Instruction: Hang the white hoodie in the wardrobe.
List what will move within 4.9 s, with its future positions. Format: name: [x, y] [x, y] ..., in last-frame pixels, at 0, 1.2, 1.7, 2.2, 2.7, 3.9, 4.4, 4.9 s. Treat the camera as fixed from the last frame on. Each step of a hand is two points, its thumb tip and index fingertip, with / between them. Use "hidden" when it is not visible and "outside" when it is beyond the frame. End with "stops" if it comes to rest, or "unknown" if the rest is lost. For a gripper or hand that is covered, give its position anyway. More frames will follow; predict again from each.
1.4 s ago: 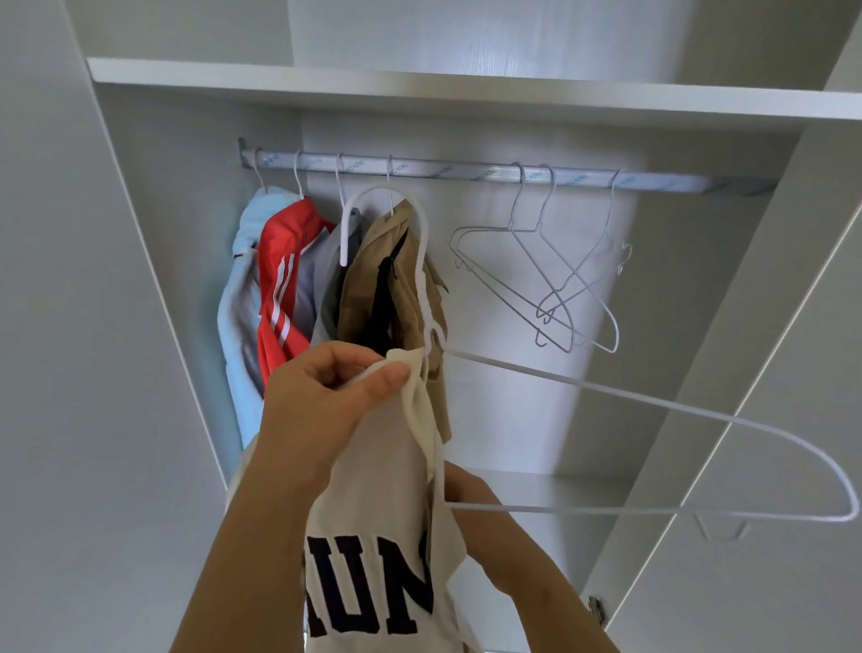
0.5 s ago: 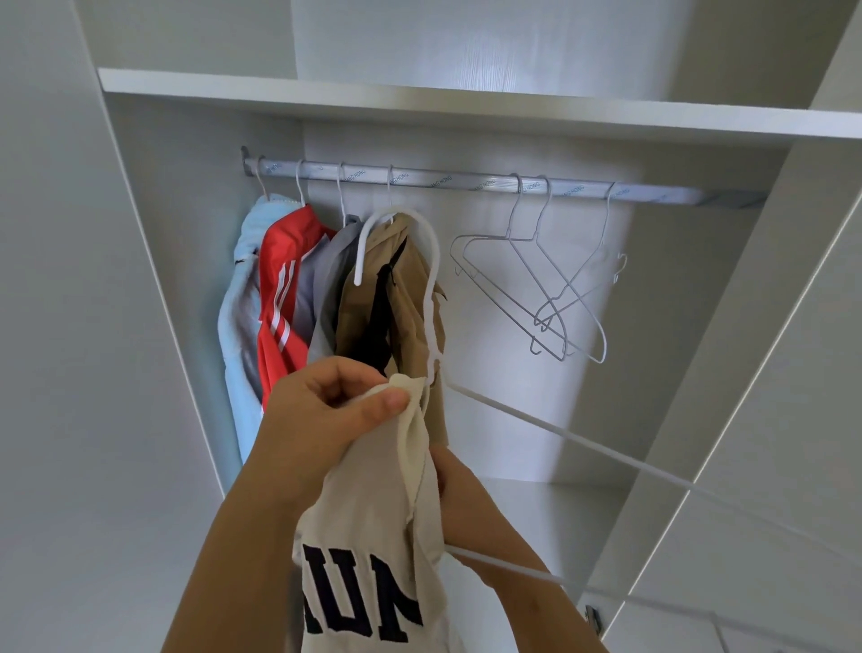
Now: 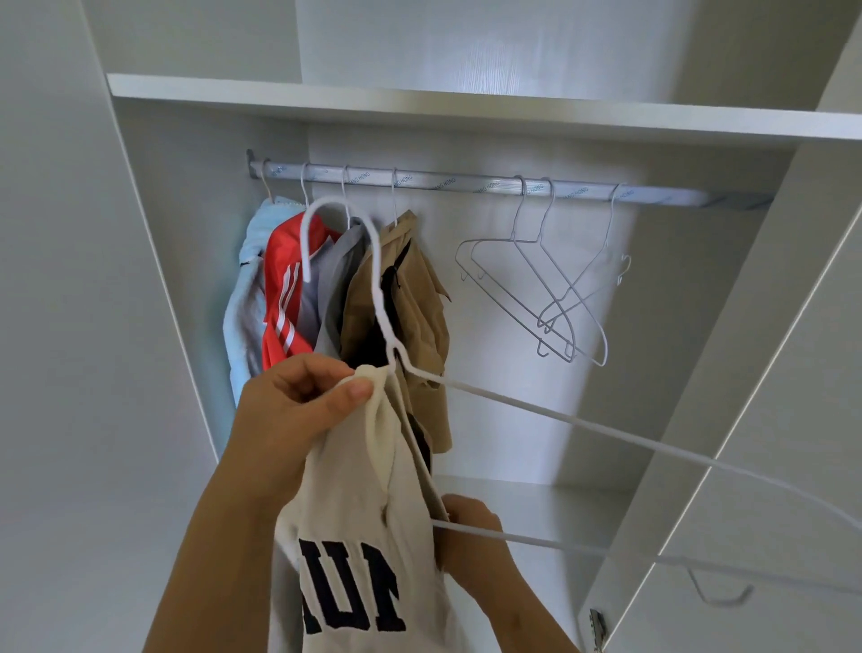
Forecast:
white hoodie with dark lettering: [361, 525] [402, 552] [384, 531] [355, 526] [366, 545] [370, 536] [388, 562] [402, 563]
white wire hanger: [411, 438] [400, 436] [420, 403] [367, 389] [322, 439] [352, 421] [394, 454] [441, 465]
left hand: [363, 389]/[367, 379] [375, 387]/[378, 416] [391, 343]/[398, 361] [322, 329]/[334, 356] [306, 394]/[283, 423] [342, 403]/[323, 429] [402, 439]/[371, 446] [330, 410]/[320, 438]
right hand: [426, 516]/[425, 532] [480, 468]/[482, 499] [462, 527]/[474, 542] [463, 512]/[452, 530] [504, 454]/[484, 462] [395, 443]/[402, 460] [458, 406]/[470, 469] [487, 421]/[491, 486]

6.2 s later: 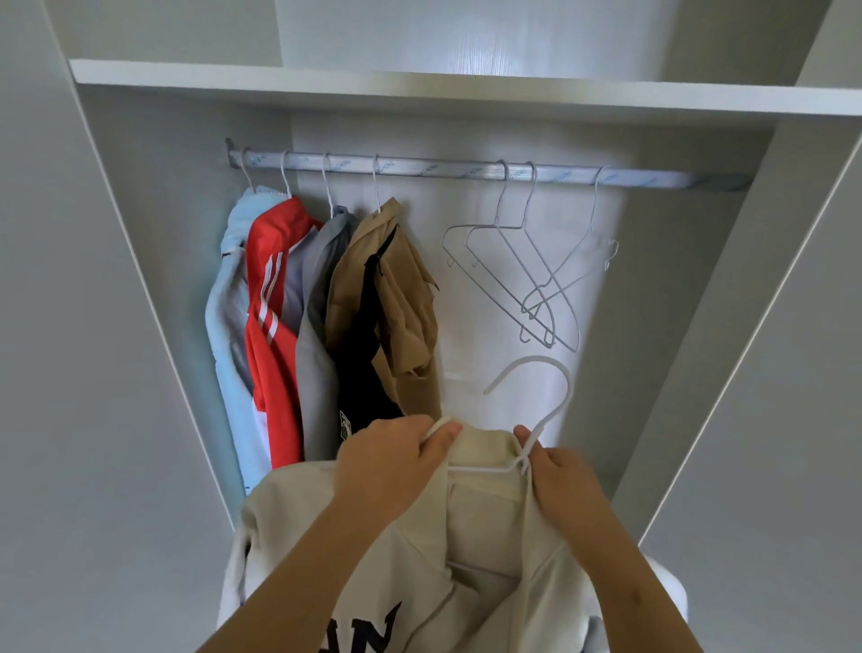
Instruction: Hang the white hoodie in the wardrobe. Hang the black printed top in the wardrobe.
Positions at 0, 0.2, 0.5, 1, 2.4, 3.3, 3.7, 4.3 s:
white hoodie with dark lettering: [444, 565] [471, 567] [508, 589] [558, 526] [427, 302] [423, 393] stops
white wire hanger: [512, 485] [535, 507] [582, 521] [584, 429] [427, 211] [430, 214] [430, 214] hidden
left hand: [454, 420]/[414, 455] [449, 421]/[446, 465] [455, 454]/[466, 457] [463, 419]/[459, 409] [386, 235]/[389, 231] [412, 363]/[420, 358] [460, 555]/[468, 557] outside
right hand: [516, 421]/[517, 493] [547, 450]/[542, 500] [596, 479]/[586, 499] [570, 427]/[553, 438] [435, 219]/[435, 232] [441, 374]/[433, 381] [504, 561]/[495, 571] outside

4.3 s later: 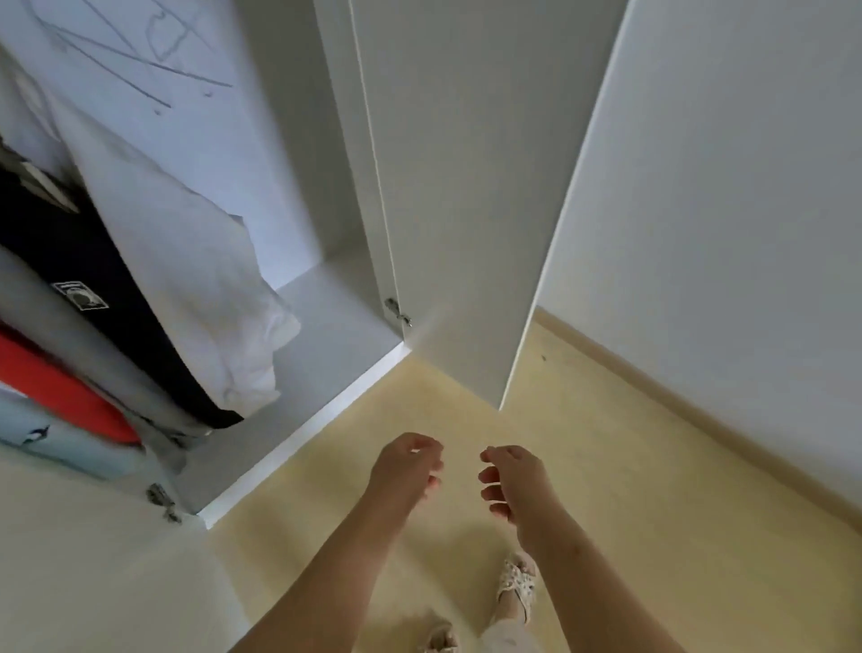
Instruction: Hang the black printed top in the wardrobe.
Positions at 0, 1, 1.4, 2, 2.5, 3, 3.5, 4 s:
left hand: [437, 447]/[443, 447] outside unknown

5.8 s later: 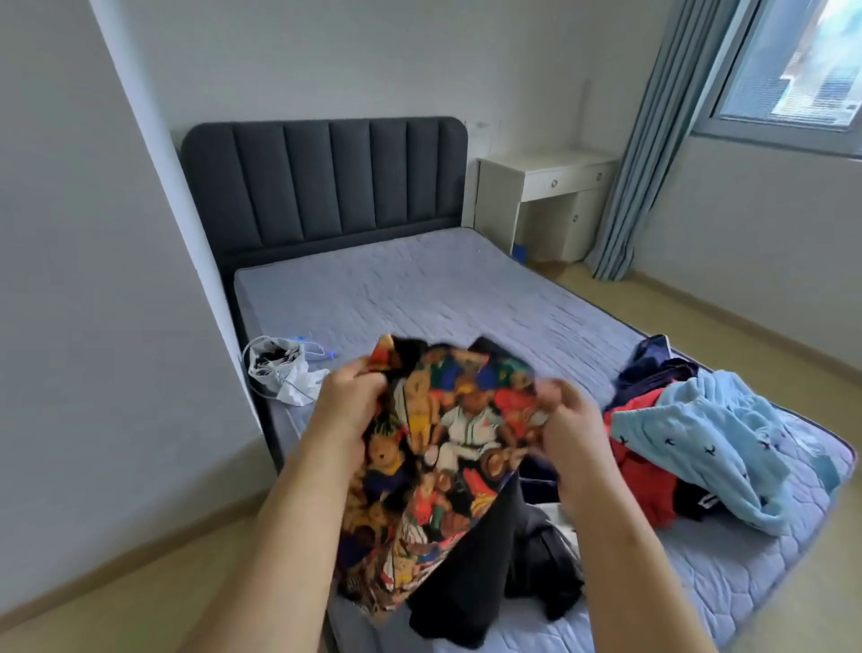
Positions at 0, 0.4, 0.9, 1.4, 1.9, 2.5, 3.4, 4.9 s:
black top with colorful print: [451, 485] [408, 561] [369, 566] [362, 585] [335, 628] outside hidden hidden
left hand: [387, 383]/[406, 361] [396, 499]/[418, 478] [337, 453]/[370, 458] [353, 467]/[367, 457] [299, 488]/[311, 477] outside unknown
right hand: [527, 395]/[515, 389] [464, 516]/[450, 468] [413, 479]/[407, 469] [409, 516]/[393, 500] [352, 559]/[359, 542] outside unknown

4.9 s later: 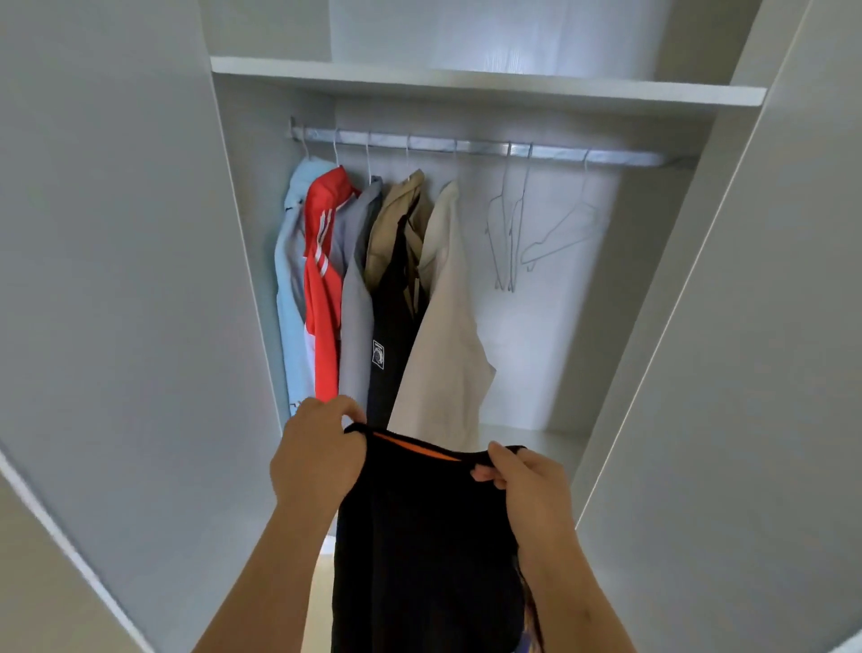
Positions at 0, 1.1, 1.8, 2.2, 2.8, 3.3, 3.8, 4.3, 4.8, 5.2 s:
black top with colorful print: [428, 545] [422, 265] [461, 254] [456, 264] [417, 299] [430, 376] [524, 417] [554, 490] [442, 482] [410, 438]
white wire hanger: [500, 236] [500, 236] [500, 242] [488, 234] [480, 251] [510, 274] [529, 311] [538, 377] [499, 411] [455, 409]
left hand: [349, 425]/[369, 421] [397, 206]/[402, 199] [439, 193]/[444, 193] [428, 202]/[433, 197] [394, 231]/[399, 221] [411, 296]/[414, 290] [523, 321]/[532, 318] [516, 384]/[538, 377] [395, 374]/[406, 367] [398, 347]/[397, 352]
right hand: [491, 444]/[471, 469] [493, 243]/[487, 225] [517, 229]/[505, 214] [510, 219]/[499, 209] [487, 243]/[478, 232] [513, 320]/[519, 293] [588, 370]/[601, 392] [599, 362]/[602, 348] [536, 369]/[523, 378] [478, 372]/[473, 383]

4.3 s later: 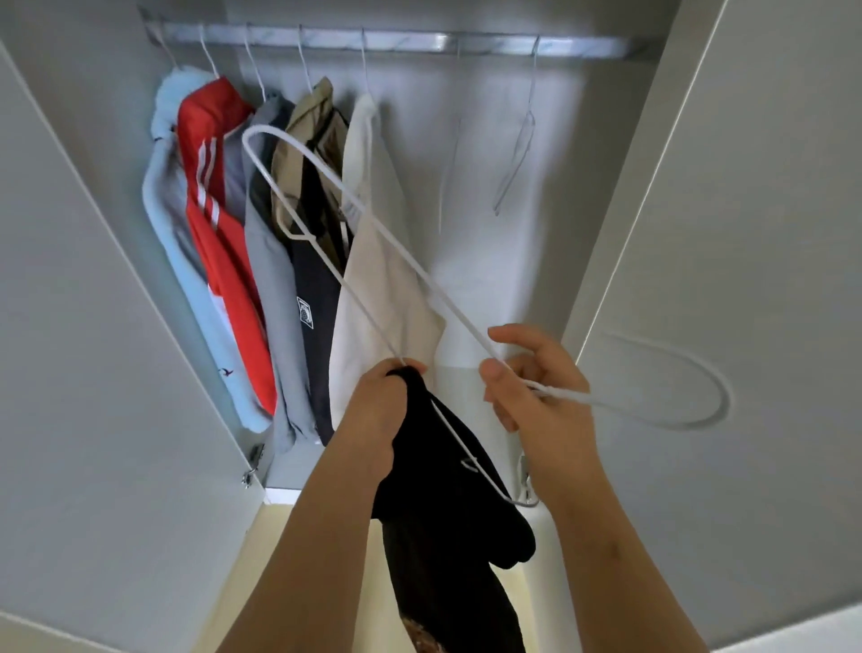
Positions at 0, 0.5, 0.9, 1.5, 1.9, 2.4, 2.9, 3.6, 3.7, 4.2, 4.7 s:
black top with colorful print: [444, 512] [311, 506] [267, 456] [293, 446] [321, 453] [303, 445] [259, 447] [266, 435] [280, 448] [276, 436] [266, 439]
white wire hanger: [438, 364] [390, 398] [327, 392] [304, 353] [360, 356] [350, 360] [341, 399] [346, 413] [346, 419] [350, 419] [372, 398]
left hand: [409, 374]/[432, 367] [255, 371]/[259, 365] [252, 336]/[247, 344] [292, 301]/[290, 327] [291, 366]/[286, 356] [279, 337]/[288, 335] [165, 337]/[175, 348] [333, 346]/[341, 342] [285, 321]/[294, 312] [365, 358]/[376, 353] [346, 338]/[320, 341]
right hand: [481, 362]/[483, 345] [423, 360]/[397, 378] [352, 366]/[341, 383] [281, 383]/[307, 367] [390, 390]/[373, 382] [367, 374]/[362, 373] [392, 358]/[385, 397] [386, 369]/[375, 403] [390, 368]/[380, 403] [377, 377]/[372, 395] [387, 325]/[378, 356]

